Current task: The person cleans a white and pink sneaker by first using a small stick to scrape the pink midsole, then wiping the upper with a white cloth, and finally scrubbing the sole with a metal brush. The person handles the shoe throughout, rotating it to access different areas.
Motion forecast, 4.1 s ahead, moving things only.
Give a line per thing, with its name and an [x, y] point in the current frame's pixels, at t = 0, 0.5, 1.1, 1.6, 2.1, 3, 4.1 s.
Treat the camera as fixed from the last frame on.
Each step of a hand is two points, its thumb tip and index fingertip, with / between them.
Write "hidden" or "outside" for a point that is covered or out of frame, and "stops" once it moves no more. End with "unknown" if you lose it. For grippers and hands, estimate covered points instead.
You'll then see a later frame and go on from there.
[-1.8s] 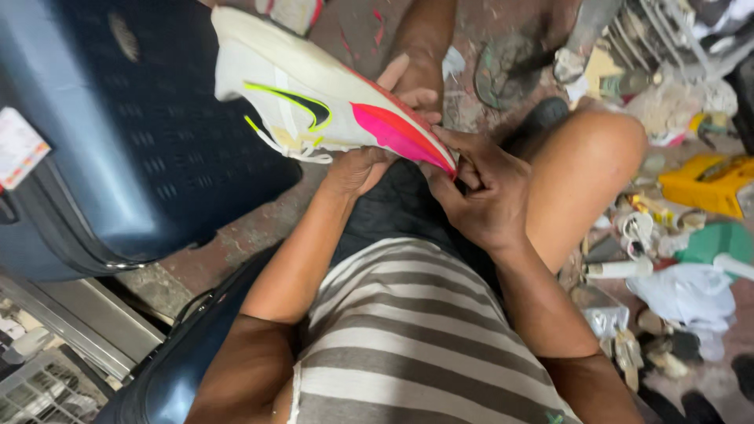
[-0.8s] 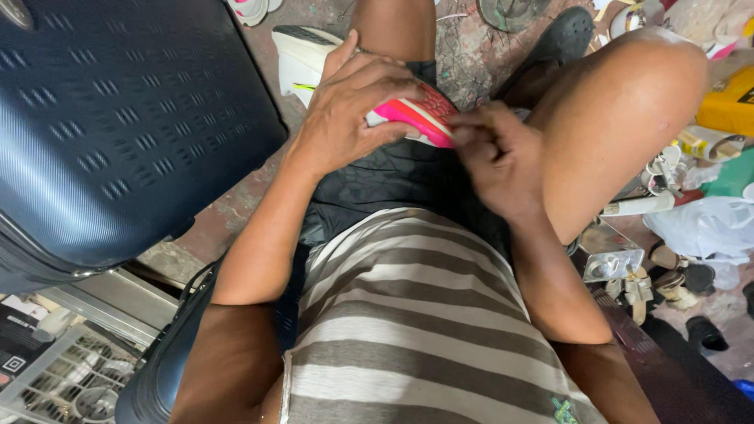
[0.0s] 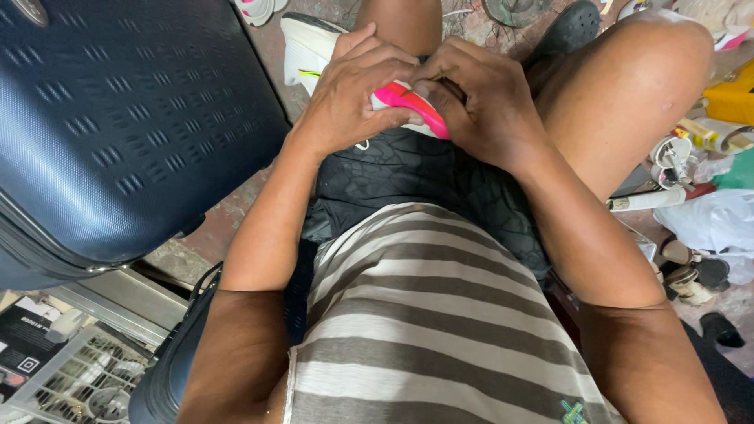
white and pink sneaker: [368, 82] [368, 80] [372, 77] [382, 77] [434, 79] [431, 114] [371, 106]
thin wooden stick: hidden hidden [485, 101] [522, 77] [505, 74] [475, 69] hidden
left hand: [418, 123]/[410, 80] [418, 119]/[413, 80] [411, 113]/[407, 71] [378, 50]/[369, 17] [424, 67]/[412, 20] [417, 72]/[399, 54] [315, 46]/[353, 15]
right hand: [420, 88]/[422, 82] [442, 96]/[440, 95] [462, 107]/[464, 108] [495, 85]/[483, 78] [434, 90]/[455, 59] [455, 72]/[448, 84] [466, 78]/[452, 88]

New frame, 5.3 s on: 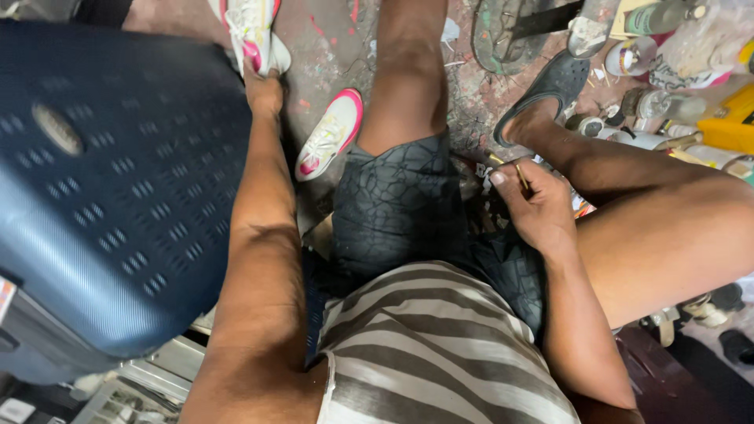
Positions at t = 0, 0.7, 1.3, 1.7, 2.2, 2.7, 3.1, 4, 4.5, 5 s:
white and pink sneaker: [251, 26] [281, 57] [653, 201] [626, 234] [616, 256] [649, 267] [661, 290] [666, 341] [712, 393] outside
thin wooden stick: [520, 175] [497, 183] hidden hidden hidden hidden hidden outside outside outside
left hand: [279, 58]/[253, 45] [276, 98]/[290, 95] [496, 284]/[496, 261] [609, 240]/[606, 66] [638, 231]/[674, 96] [682, 245]/[750, 110] [709, 273]/outside [634, 311]/[660, 194] [688, 317]/[691, 246] [692, 379]/[707, 298]
right hand: [496, 177]/[501, 181] [469, 177]/[463, 170] [634, 222]/[573, 155] [636, 268]/[563, 182] [586, 255]/[538, 193] [613, 264]/[546, 183] [629, 281]/[578, 199] outside outside outside

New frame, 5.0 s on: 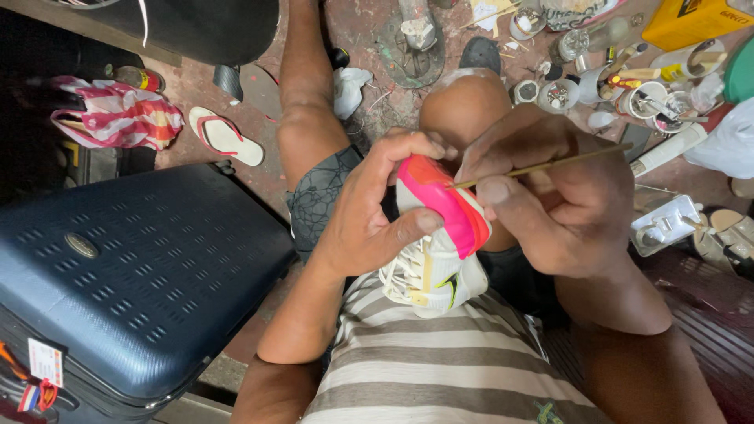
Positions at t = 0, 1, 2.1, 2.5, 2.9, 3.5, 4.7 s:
white and pink sneaker: [436, 236] [433, 229] [429, 218] [421, 216] [420, 211] stops
thin wooden stick: [537, 166] [510, 160] [493, 171] [492, 179] [491, 198] [491, 215] [491, 164]
left hand: [441, 217]/[427, 154] [437, 219]/[416, 143] [424, 207]/[398, 126] [419, 200]/[393, 123] [417, 193]/[391, 120] [418, 184]/[395, 110] [423, 191]/[400, 116]
right hand: [482, 178]/[501, 196] [462, 165]/[480, 183] [453, 175]/[458, 166] [454, 182]/[457, 175] [455, 196]/[461, 188] [458, 210]/[461, 203] [450, 161]/[453, 157]

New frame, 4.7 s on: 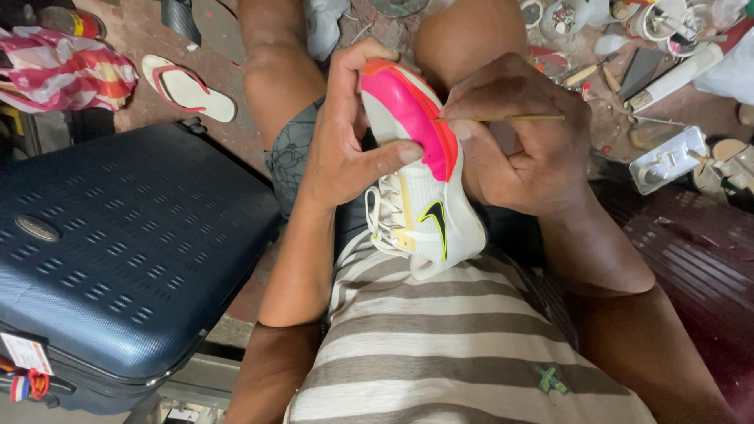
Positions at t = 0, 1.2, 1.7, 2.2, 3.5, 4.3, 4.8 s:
white and pink sneaker: [418, 171] [480, 91] [440, 105] [386, 53] [428, 42] [419, 24] [414, 8]
thin wooden stick: [501, 118] [729, 63] [643, 50] [527, 146] [553, 105] [558, 41] outside
left hand: [419, 154]/[387, 63] [491, 128]/outside [481, 222]/[468, 184] [407, 108]/[367, 79] [436, 73]/[394, 92] [445, 61]/[395, 57] [445, 61]/[396, 62]
right hand: [451, 116]/[455, 111] [683, 62]/outside [625, 21]/outside [507, 96]/[500, 67] [535, 98]/[515, 85] [527, 43]/[525, 32] [494, 1]/outside

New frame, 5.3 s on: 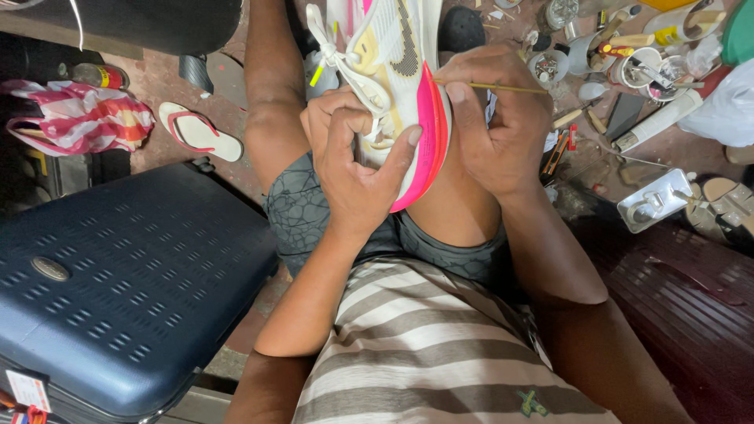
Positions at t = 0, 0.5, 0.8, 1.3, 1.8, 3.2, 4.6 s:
white and pink sneaker: [391, 88] [391, 89] [394, 91] [394, 96] [394, 99] [397, 108] [389, 121]
thin wooden stick: [491, 86] [490, 111] [492, 136] [491, 155] [486, 170] [463, 208] hidden
left hand: [417, 131]/[377, 132] [417, 129]/[373, 130] [416, 123]/[373, 125] [410, 107]/[370, 127] [419, 108]/[367, 114] [393, 87]/[363, 95] [378, 120]/[367, 135]
right hand: [454, 78]/[450, 72] [453, 105]/[450, 98] [456, 129]/[453, 123] [454, 146]/[453, 142] [449, 158]/[450, 152] [421, 187]/[421, 185] [655, 94]/[645, 89]

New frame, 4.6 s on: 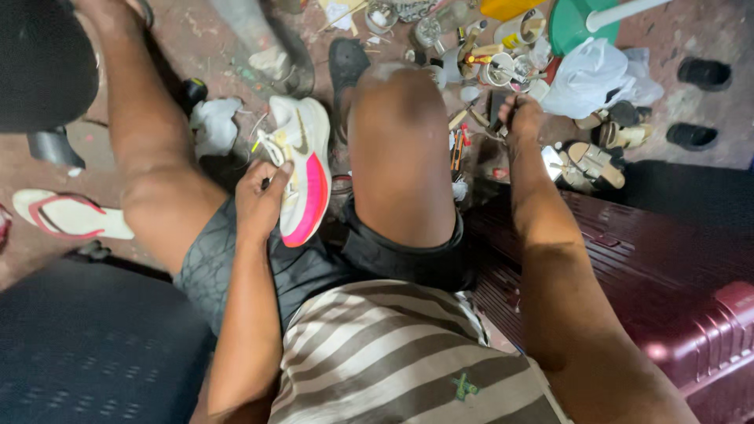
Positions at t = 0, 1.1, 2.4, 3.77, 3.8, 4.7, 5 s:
white and pink sneaker: [299, 167] [327, 156] [297, 167] [240, 277] [245, 271] [297, 210] [283, 212]
left hand: [288, 169]/[281, 185] [328, 157]/[317, 155] [289, 175]/[284, 174] [280, 322]/[253, 305] [284, 318]/[257, 301] [310, 267]/[276, 226] [293, 244]/[261, 208]
right hand: [521, 89]/[513, 86] [473, 124]/[467, 119] [355, 402]/[390, 365] [332, 264]/[319, 237] [334, 257]/[320, 232] [371, 203]/[375, 207] [361, 219]/[369, 206]

